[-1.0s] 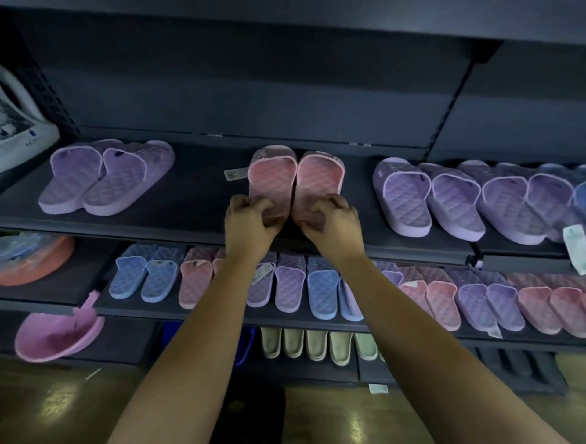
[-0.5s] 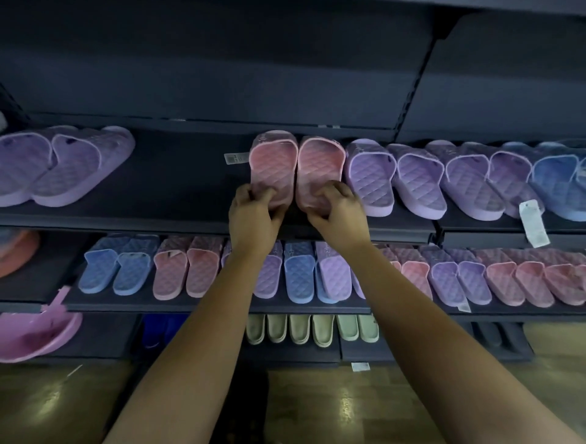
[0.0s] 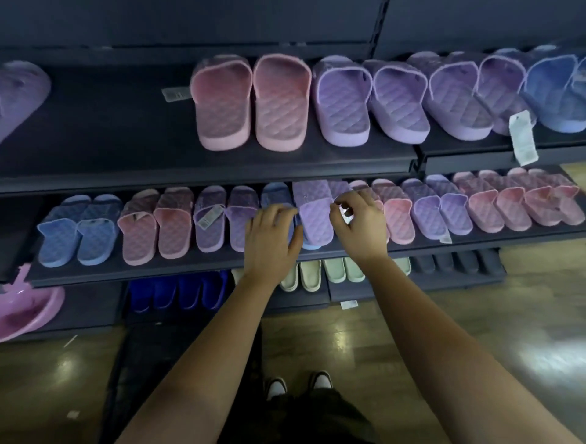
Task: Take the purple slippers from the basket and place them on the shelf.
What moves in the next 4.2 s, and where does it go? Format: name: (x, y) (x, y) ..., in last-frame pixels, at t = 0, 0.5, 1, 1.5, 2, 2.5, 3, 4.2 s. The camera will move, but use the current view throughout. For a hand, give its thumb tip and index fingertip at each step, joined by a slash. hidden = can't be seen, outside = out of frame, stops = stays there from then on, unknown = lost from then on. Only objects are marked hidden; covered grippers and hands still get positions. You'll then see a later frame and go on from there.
purple quilted slipper: (314, 211) (316, 204) (316, 199) (300, 210) (184, 246) (34, 295) outside (71, 98)
purple slipper with tag: (342, 194) (343, 200) (344, 200) (337, 206) (245, 238) (146, 283) (125, 293) (139, 96)
left hand: (298, 227)/(294, 214) (330, 236)/(306, 215) (335, 238)/(303, 206) (324, 247)/(280, 216) (224, 303)/(169, 264) (85, 359)/outside (39, 385)/outside (98, 135)/(62, 109)
right hand: (335, 206)/(336, 206) (341, 228)/(349, 219) (337, 226)/(350, 218) (325, 240)/(350, 225) (226, 295)/(267, 257) (125, 340)/(177, 296) (104, 356)/(169, 303) (131, 146)/(160, 110)

